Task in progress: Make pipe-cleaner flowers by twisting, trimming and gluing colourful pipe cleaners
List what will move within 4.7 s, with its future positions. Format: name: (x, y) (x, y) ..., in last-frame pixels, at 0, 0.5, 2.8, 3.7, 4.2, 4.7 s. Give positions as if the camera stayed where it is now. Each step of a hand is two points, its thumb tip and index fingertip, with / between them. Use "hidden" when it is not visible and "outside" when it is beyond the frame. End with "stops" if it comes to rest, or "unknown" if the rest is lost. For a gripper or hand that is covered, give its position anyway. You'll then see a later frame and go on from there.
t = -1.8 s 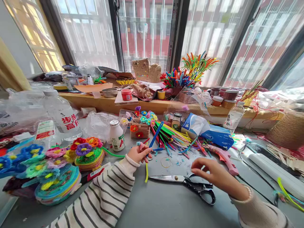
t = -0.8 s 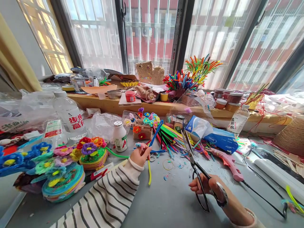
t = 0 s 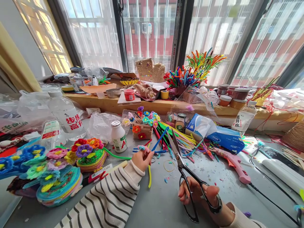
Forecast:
black-handled scissors: (181, 165) (184, 163) (189, 156) (190, 160) (191, 162) (188, 160)
blue pipe cleaner: (160, 139) (165, 142) hidden (168, 149) (171, 150) (167, 148)
right hand: (218, 190)/(190, 198) (220, 188)/(190, 195) (214, 175)/(196, 181) (217, 184)/(197, 186) (202, 177)/(204, 190) (220, 199)/(188, 183)

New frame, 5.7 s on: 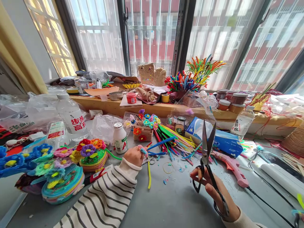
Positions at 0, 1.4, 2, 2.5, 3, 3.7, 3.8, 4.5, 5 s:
black-handled scissors: (206, 160) (203, 160) (184, 174) (179, 173) (176, 176) (177, 176) (177, 177) (185, 170) (188, 167)
blue pipe cleaner: (161, 143) (167, 173) stops
blue pipe cleaner: (156, 154) (155, 151) (151, 139) (156, 140) (156, 142) (157, 143) (158, 143) (166, 148) (167, 146)
left hand: (144, 150)/(146, 153) (143, 150)/(146, 152) (143, 149)/(147, 145) (145, 150)/(149, 153) (144, 151)/(151, 151) (147, 152)/(153, 150) (146, 151)/(153, 147) (151, 158)/(158, 150) (154, 152)/(155, 150)
right hand: (208, 185)/(200, 181) (209, 176)/(201, 179) (208, 200)/(189, 203) (203, 198)/(185, 204) (202, 202)/(185, 207) (202, 199)/(184, 206) (203, 196)/(184, 207) (213, 195)/(192, 200) (212, 200)/(190, 197)

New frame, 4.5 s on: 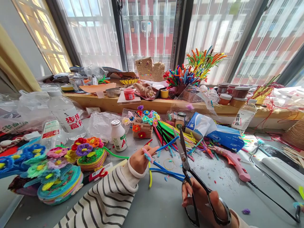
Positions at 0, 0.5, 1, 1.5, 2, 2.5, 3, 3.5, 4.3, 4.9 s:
black-handled scissors: (186, 167) (190, 164) (194, 167) (196, 169) (194, 172) (194, 176) (202, 163) (201, 168) (201, 174) (201, 174)
blue pipe cleaner: (166, 145) (167, 142) (171, 145) (171, 146) (166, 145) (163, 142) (162, 138) (159, 141) (162, 139) (164, 142)
left hand: (151, 155)/(158, 147) (154, 149)/(155, 147) (155, 153)/(154, 153) (154, 149)/(151, 150) (148, 146)/(148, 146) (149, 146)/(148, 147) (147, 144)/(147, 145) (144, 139)/(143, 141) (148, 143)/(147, 144) (147, 143)/(146, 146)
right hand: (217, 192)/(194, 197) (215, 198)/(192, 194) (223, 208)/(192, 195) (228, 210)/(195, 199) (225, 205)/(204, 207) (215, 201)/(207, 209) (202, 186)/(205, 198) (206, 183)/(206, 175) (209, 172)/(202, 161) (183, 142)/(180, 145)

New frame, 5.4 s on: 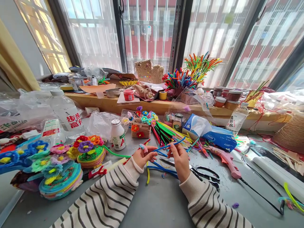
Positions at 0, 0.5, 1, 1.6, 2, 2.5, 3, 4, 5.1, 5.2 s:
blue pipe cleaner: (164, 148) (162, 152) (159, 153) (159, 153) (158, 153) (160, 150) (161, 154) (155, 150) stops
left hand: (156, 152)/(156, 149) (156, 152)/(155, 149) (155, 154)/(155, 146) (154, 151)/(155, 150) (153, 151)/(155, 150) (157, 152)/(155, 145) (154, 149)/(156, 142) (157, 155)/(156, 155) stops
right hand: (173, 145)/(170, 147) (172, 144)/(172, 145) (164, 152)/(163, 154) (164, 153)/(163, 155) (164, 154)/(164, 157) (163, 152)/(162, 155) (167, 148)/(166, 150) (164, 153)/(164, 155) (166, 149)/(168, 159) (167, 148)/(168, 158)

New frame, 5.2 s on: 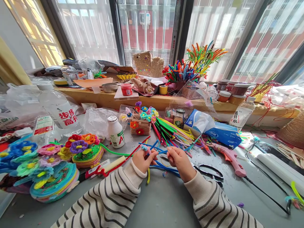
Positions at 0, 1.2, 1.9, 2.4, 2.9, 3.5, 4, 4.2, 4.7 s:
left hand: (158, 153)/(156, 154) (153, 147)/(153, 149) (163, 160)/(159, 168) (164, 165)/(163, 157) (159, 160)/(159, 155) (158, 159)/(156, 159) (156, 156)/(155, 159) (156, 156)/(154, 158) (157, 153)/(153, 155)
right hand: (168, 147)/(169, 157) (164, 155)/(160, 150) (163, 155)/(162, 159) (163, 154)/(165, 159) (165, 151)/(166, 152) (166, 151)/(167, 152) (167, 150)/(167, 151) (167, 149)/(167, 151) (169, 148)/(168, 150)

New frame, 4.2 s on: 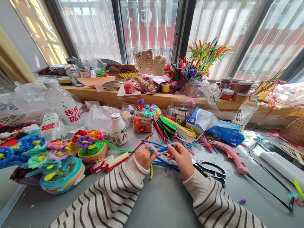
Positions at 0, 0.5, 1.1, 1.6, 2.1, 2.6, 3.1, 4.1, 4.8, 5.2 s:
blue pipe cleaner: (169, 165) (169, 165) (169, 165) (169, 165) (161, 148) (164, 147) (161, 148) (159, 147) stops
blue pipe cleaner: (160, 148) (160, 146) (156, 145) (144, 135) (143, 137) (152, 151) (148, 149) stops
left hand: (158, 152)/(157, 154) (159, 149)/(156, 151) (159, 148)/(160, 146) (148, 137)/(149, 133) (148, 137)/(151, 137) (162, 155)/(163, 154) (160, 151)/(159, 146) (157, 146)/(155, 149) (158, 148)/(158, 149) (158, 149)/(156, 151)
right hand: (170, 146)/(170, 147) (172, 144)/(171, 147) (164, 152)/(164, 156) (168, 147)/(168, 153) (166, 154)/(165, 155) (181, 138)/(182, 138) (168, 149)/(167, 150) (167, 153)/(164, 145) (169, 152)/(165, 150) (170, 151)/(166, 151)

